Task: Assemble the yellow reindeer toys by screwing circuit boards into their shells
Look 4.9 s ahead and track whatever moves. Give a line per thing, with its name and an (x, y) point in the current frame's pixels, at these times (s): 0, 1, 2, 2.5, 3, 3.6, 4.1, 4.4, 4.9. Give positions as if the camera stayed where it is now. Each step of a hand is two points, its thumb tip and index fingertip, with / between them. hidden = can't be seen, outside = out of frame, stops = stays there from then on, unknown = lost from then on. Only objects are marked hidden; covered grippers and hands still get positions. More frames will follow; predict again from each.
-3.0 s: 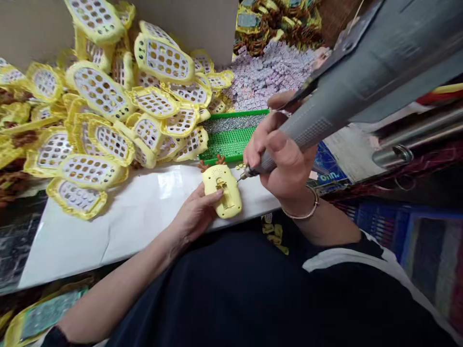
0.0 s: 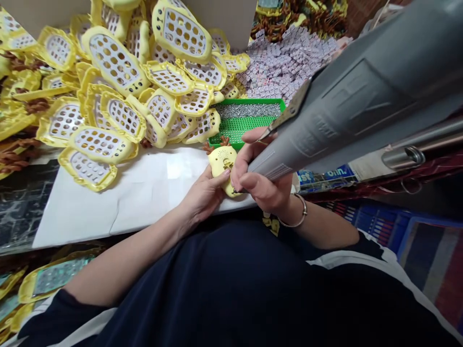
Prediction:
assembled yellow reindeer toy: (225, 168) (188, 179) (252, 209) hidden hidden hidden hidden hidden hidden
yellow back shell with antlers: hidden hidden hidden hidden outside outside hidden outside (93, 168)
green and brown circuit board: hidden hidden hidden hidden hidden outside (21, 148) (138, 185) (164, 195)
left hand: (235, 169)/(232, 153) (203, 162)/(208, 181) (246, 194)/(252, 201) (75, 140)/(84, 139) (23, 127)/(23, 118) outside unknown

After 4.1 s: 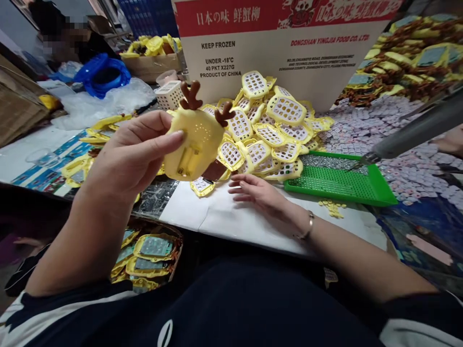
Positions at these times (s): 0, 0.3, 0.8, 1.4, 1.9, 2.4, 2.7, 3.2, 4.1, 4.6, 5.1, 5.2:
yellow back shell with antlers: (194, 142) (229, 164) (245, 190) (255, 225) (260, 230) (268, 226) (266, 225) (265, 225) (277, 225) (272, 223) stops
green and brown circuit board: (214, 171) (245, 205) (252, 217) (266, 196) (266, 196) (266, 196) (266, 196) (266, 196) (265, 191) (271, 188) (305, 216) (303, 217)
small round black speaker: hidden hidden hidden (282, 213) (285, 218) (278, 226) (276, 226) (280, 227) (280, 224) (280, 224) hidden hidden
left hand: (186, 137)/(185, 133) (221, 160)/(218, 157) (241, 194)/(234, 193) (263, 237)/(262, 238) (253, 242)/(254, 230) (261, 238)/(263, 228) (260, 238)/(263, 229) (257, 220)/(256, 211) (271, 214)/(277, 196) (278, 234)/(284, 229) (279, 229)/(282, 223) (278, 227)/(281, 223)
right hand: (235, 185)/(231, 183) (239, 199)/(229, 197) (253, 224)/(241, 211) (284, 211)/(278, 203) (287, 219)/(285, 218) (279, 226)/(278, 227) (282, 224)/(281, 230) (278, 217)/(277, 221) (275, 186)/(277, 198) (273, 190)/(276, 192) (301, 219)/(306, 222) (299, 220)/(304, 222)

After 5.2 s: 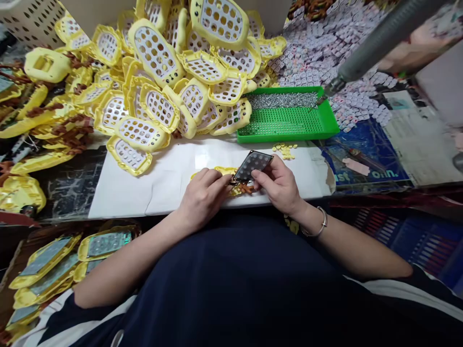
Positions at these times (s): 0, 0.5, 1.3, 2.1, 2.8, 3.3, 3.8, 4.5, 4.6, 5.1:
yellow back shell with antlers: (221, 182) (229, 182) (224, 184) (223, 184) (222, 185) (212, 186) (214, 185) (212, 186) (212, 186) (221, 181)
green and brown circuit board: (253, 167) (243, 164) (226, 165) (222, 166) (222, 168) (218, 178) (219, 180) (217, 183) (217, 183) (225, 182)
left hand: (230, 185)/(234, 180) (230, 183)/(227, 189) (231, 195)/(228, 188) (229, 197)/(228, 188) (227, 198)/(229, 188) (213, 200)/(195, 158) (222, 200)/(199, 156) (220, 198)/(195, 154) (220, 198)/(195, 154) (221, 188)/(229, 173)
right hand: (249, 171)/(256, 171) (244, 168)/(247, 166) (228, 168)/(229, 167) (225, 169)/(222, 167) (226, 170)/(223, 170) (218, 174)/(209, 167) (224, 189)/(213, 175) (223, 191)/(215, 179) stops

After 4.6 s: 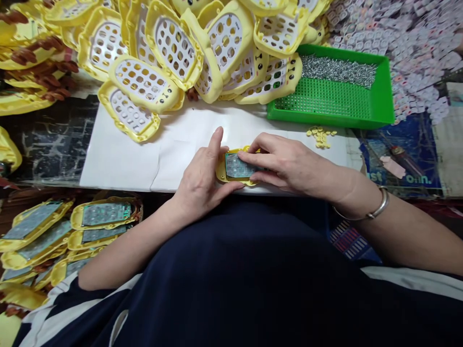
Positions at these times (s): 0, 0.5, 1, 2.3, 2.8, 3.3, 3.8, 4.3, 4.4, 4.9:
yellow back shell with antlers: (239, 170) (251, 164) (262, 164) (295, 162) (297, 161) (293, 162) stops
green and brown circuit board: (242, 166) (243, 168) (242, 164) (264, 169) (266, 168) (270, 168) (272, 169) (272, 168) (272, 167) (261, 167)
left hand: (243, 184)/(227, 124) (247, 173)/(264, 156) (255, 174)/(266, 167) (285, 169)/(297, 165) (284, 167)/(297, 163) (283, 169)/(291, 166) (285, 171)/(290, 166) (284, 171)/(289, 167) (283, 170)/(289, 166) (278, 171)/(293, 164)

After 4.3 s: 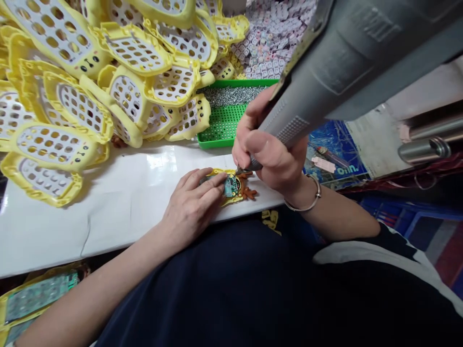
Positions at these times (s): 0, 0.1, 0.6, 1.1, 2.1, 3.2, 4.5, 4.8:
grey electric screwdriver: (336, 63) hidden outside outside hidden hidden hidden hidden
yellow back shell with antlers: (226, 187) (227, 186) (225, 187) (228, 182) (223, 184) (212, 187) (205, 190) (204, 191)
green and brown circuit board: (228, 187) (229, 186) (221, 187) (224, 183) (222, 182) (175, 194) stops
left hand: (222, 196)/(225, 191) (221, 196)/(226, 191) (215, 199)/(225, 189) (218, 195)/(227, 186) (215, 201)/(223, 192) (208, 204)/(194, 164) (206, 200)/(197, 165) (198, 205)/(167, 160)
right hand: (243, 135)/(255, 113) (255, 126)/(266, 88) (354, 15)/(361, 14) (320, 33)/(323, 29) unknown

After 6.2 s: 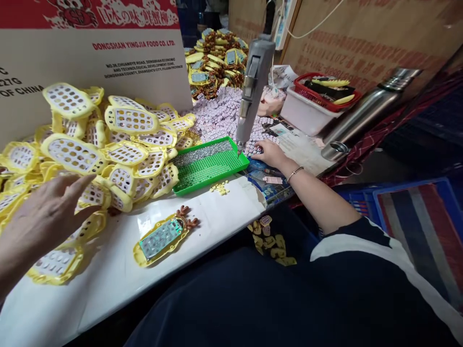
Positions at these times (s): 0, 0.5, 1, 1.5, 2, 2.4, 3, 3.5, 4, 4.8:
yellow back shell with antlers: (161, 240) (161, 240) (161, 240) hidden hidden hidden hidden hidden hidden (171, 235)
yellow front shell with holes: (88, 193) (77, 190) (149, 219) (158, 232) (165, 234) (165, 234) (165, 231) (164, 228) (156, 232) (138, 253)
white rubber keypad: (253, 148) (277, 141) (149, 226) (137, 240) (153, 236) (161, 233) (156, 232) (154, 231) (144, 236) (126, 255)
small yellow button piece: hidden hidden hidden hidden hidden (215, 188) (211, 186) (159, 253) (151, 257) (137, 273)
left hand: (102, 194)/(113, 168) (80, 187)/(56, 200) (118, 213)/(123, 197) (112, 225)/(139, 207) (123, 222)/(158, 201) (127, 217)/(163, 200) (121, 216)/(159, 199) (117, 220)/(152, 204) (101, 230)/(141, 205) (85, 245)/(129, 223)
right hand: (252, 157)/(253, 149) (272, 138)/(277, 140) (160, 231)/(151, 232) (145, 249)/(144, 242) (157, 295)/(150, 252) (216, 186)/(222, 186) (210, 187)/(212, 189) (161, 262)/(159, 255) (158, 270)/(149, 265) (174, 229)/(185, 191)

